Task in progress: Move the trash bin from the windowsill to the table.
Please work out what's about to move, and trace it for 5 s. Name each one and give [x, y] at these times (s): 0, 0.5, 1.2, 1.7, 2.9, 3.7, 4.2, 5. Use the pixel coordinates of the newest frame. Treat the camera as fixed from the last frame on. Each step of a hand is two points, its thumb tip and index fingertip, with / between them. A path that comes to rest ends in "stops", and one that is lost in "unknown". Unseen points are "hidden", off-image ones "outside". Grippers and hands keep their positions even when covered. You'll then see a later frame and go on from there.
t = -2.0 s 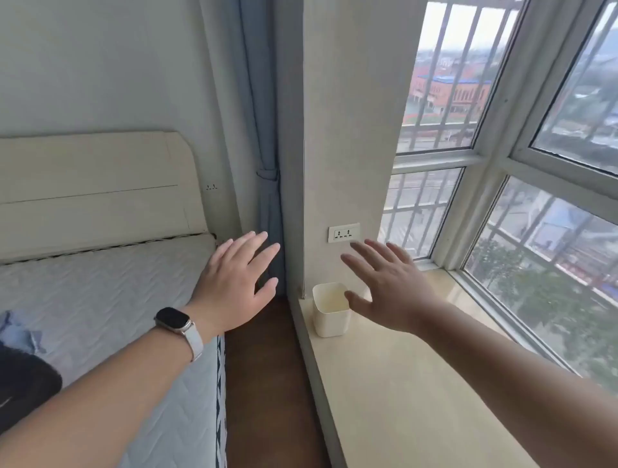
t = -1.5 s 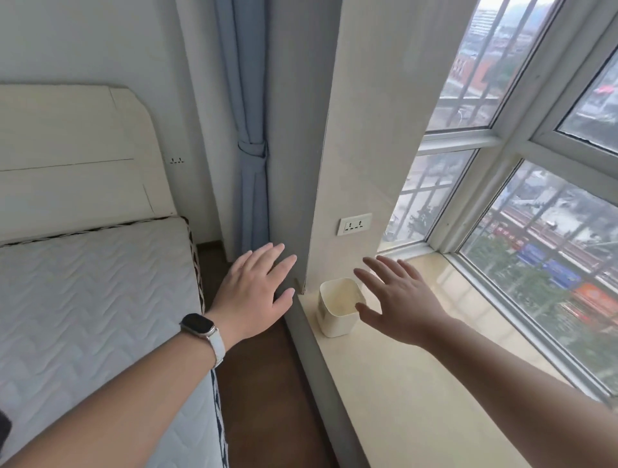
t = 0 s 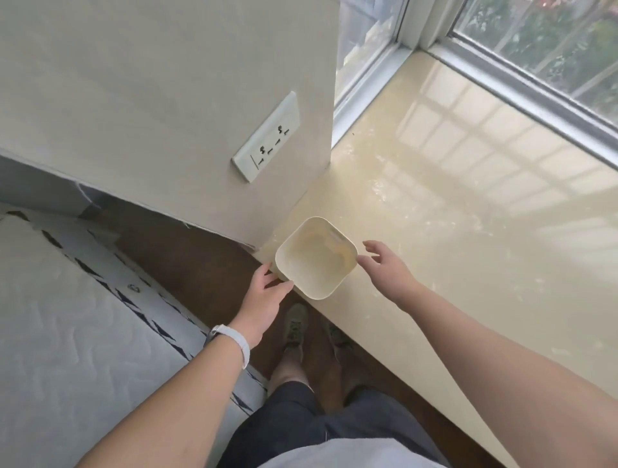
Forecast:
cream plastic trash bin: [316, 259] [322, 261] [400, 263] [598, 341] outside outside hidden hidden
left hand: [293, 280]/[276, 262] [299, 289]/[298, 252] [354, 284]/[358, 233] [570, 364]/[599, 288] unknown
right hand: [358, 256]/[363, 242] [352, 250]/[343, 246] [459, 289]/[439, 278] outside unknown

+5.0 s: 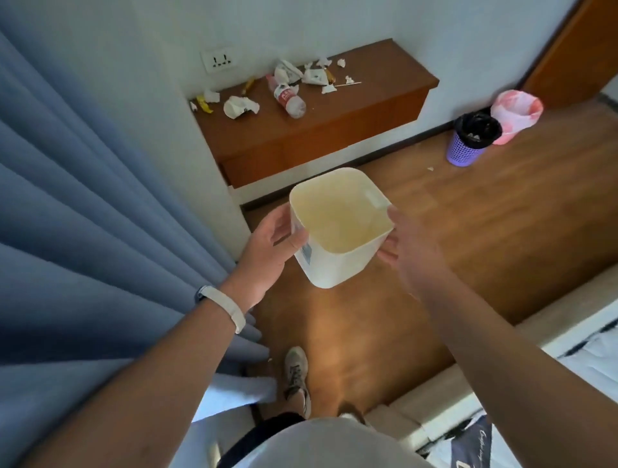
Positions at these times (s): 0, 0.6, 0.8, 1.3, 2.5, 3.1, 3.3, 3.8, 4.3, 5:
cream plastic trash bin: [340, 225] [307, 145] [317, 130] [399, 57] [397, 14] [391, 12] [393, 8] [387, 12] [382, 16] [383, 17]
left hand: [315, 224]/[302, 201] [272, 126]/[272, 118] [286, 112]/[284, 105] [379, 35]/[369, 30] outside outside outside [377, 5]/outside [371, 10]/[368, 8] [366, 13]/[356, 9]
right hand: [388, 210]/[384, 213] [344, 128]/[334, 132] [355, 114]/[345, 117] [442, 40]/[435, 40] outside/[417, 3] outside/[407, 2] [413, 0]/[409, 3] [406, 3]/[403, 6] [402, 3]/[399, 7] outside

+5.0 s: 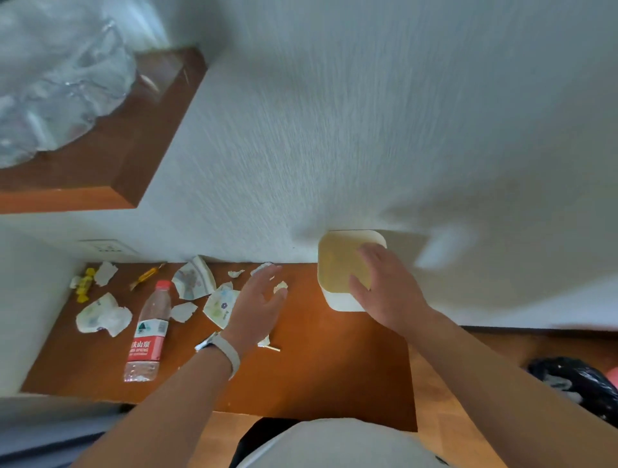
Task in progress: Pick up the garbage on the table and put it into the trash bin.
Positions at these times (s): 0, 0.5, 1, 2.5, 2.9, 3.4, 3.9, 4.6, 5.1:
torn paper cup piece with purple flower: [221, 305] [221, 305] [221, 305] [271, 261] [337, 249] [330, 277] stops
small white paper scrap: [264, 341] [264, 341] [264, 341] [322, 292] [360, 272] hidden hidden hidden hidden
flat white paper scrap: [183, 312] [183, 312] [183, 312] [183, 312] [183, 312] [183, 312] [187, 314] [193, 317] [197, 332]
left hand: [284, 285]/[281, 264] [217, 341]/[214, 317] [199, 326]/[200, 310] [255, 259]/[251, 263] [315, 242]/[312, 242] [315, 271]/[313, 259] [200, 320]/[196, 302] [183, 324]/[189, 309] [190, 328]/[196, 328]
right hand: [351, 275]/[357, 252] [268, 337]/[270, 316] [244, 351]/[248, 330] [309, 285]/[308, 284] [366, 274]/[366, 277] [339, 283]/[342, 283] [242, 323]/[247, 314] [218, 354]/[209, 337] [222, 349]/[224, 344]

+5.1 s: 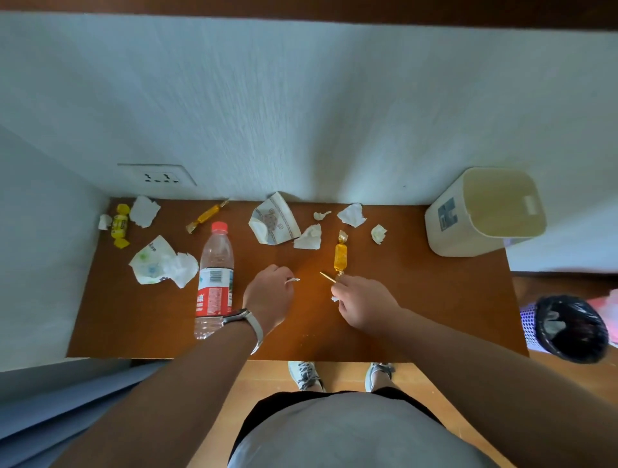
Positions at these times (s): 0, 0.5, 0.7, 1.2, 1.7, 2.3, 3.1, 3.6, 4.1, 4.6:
flat white paper scrap: [292, 280] [396, 218] [461, 202] [502, 210] hidden hidden hidden hidden hidden hidden
crumpled white paper scrap: [335, 298] [438, 229] [504, 209] [531, 216] hidden hidden hidden hidden hidden hidden
torn white paper piece: [309, 237] [309, 237] [309, 237] [309, 237] [309, 237] [309, 237] [305, 261] [373, 227] [493, 204] [498, 222]
orange wrapped candy: [341, 256] [341, 256] [341, 256] [341, 256] [341, 256] [341, 256] [343, 264] [419, 226] [518, 214] [530, 223]
left hand: [290, 276]/[292, 276] [395, 217]/[399, 218] [458, 198]/[464, 200] [505, 211]/[505, 201] [402, 232]/[395, 222] [315, 256]/[317, 237] [300, 265]/[300, 262] [379, 223]/[382, 222] [488, 199]/[492, 199] [498, 211]/[501, 207]
right hand: [338, 298]/[333, 292] [444, 232]/[437, 228] [507, 209]/[504, 208] [541, 214]/[531, 212] [455, 241]/[453, 241] [339, 259]/[347, 247] [348, 271]/[348, 270] [427, 235]/[427, 232] [533, 223]/[528, 216] [541, 222]/[533, 217]

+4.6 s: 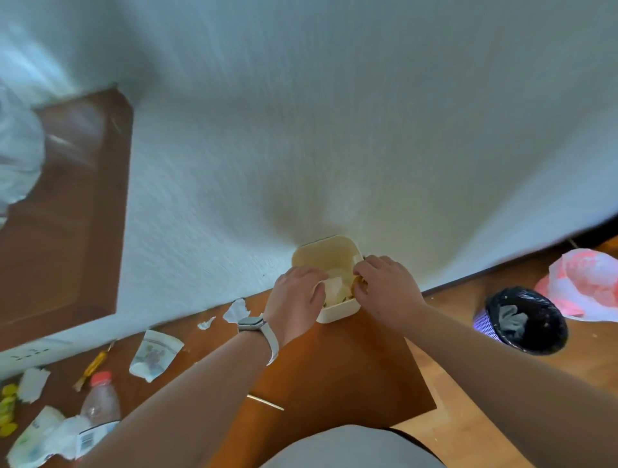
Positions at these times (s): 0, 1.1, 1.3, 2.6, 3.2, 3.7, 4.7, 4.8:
small crumpled paper bit: [261, 322] [261, 322] [257, 325] [229, 346] [300, 283] hidden hidden hidden
white tissue scrap: [236, 311] [236, 311] [236, 311] [255, 325] [322, 269] hidden hidden hidden
left hand: [319, 284]/[326, 277] [188, 383]/[191, 353] [192, 377]/[197, 351] [213, 351]/[216, 338] [292, 288]/[295, 273] [308, 290]/[306, 275] [215, 398]/[219, 377] [213, 405]/[216, 387]
right hand: [359, 281]/[356, 275] [245, 333]/[238, 319] [245, 328]/[233, 316] [258, 336]/[249, 326] [328, 284]/[327, 279] [333, 286]/[331, 274] [209, 337]/[196, 325] [207, 337]/[193, 324]

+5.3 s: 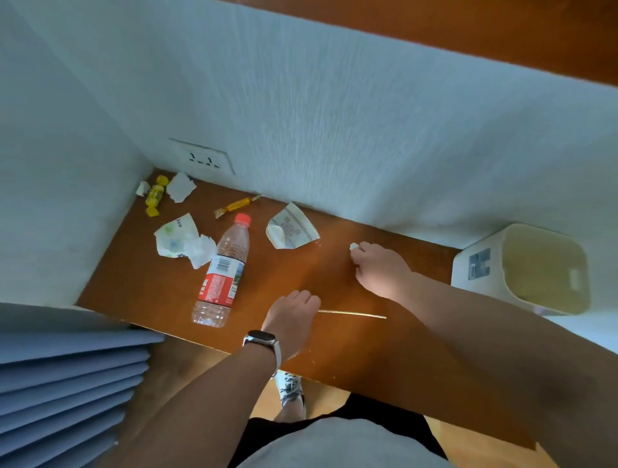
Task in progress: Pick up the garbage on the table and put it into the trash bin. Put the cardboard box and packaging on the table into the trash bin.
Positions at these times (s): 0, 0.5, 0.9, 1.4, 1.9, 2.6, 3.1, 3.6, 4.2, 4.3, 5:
tiny twisted paper scrap: [354, 247] [357, 261] [382, 272] [527, 270] hidden hidden hidden hidden hidden hidden hidden
thin wooden stick: [351, 313] [335, 301] [337, 276] [459, 265] [510, 273] hidden hidden hidden hidden hidden hidden
left hand: [311, 309]/[319, 305] [294, 315]/[303, 310] [314, 306]/[319, 305] [437, 288]/[438, 287] [518, 279]/[505, 277] [493, 294]/[490, 267] [358, 310]/[351, 273] [193, 353]/[185, 314] [143, 340]/[143, 303] [152, 326]/[150, 294] [163, 247]/[143, 230]
right hand: [365, 263]/[356, 253] [361, 261]/[356, 255] [384, 273]/[381, 266] [542, 275]/[538, 267] [571, 309]/[572, 303] [528, 302]/[517, 288] [413, 307]/[405, 270] [249, 345]/[254, 301] [214, 332]/[226, 292] [224, 317]/[236, 281] [271, 241]/[277, 223]

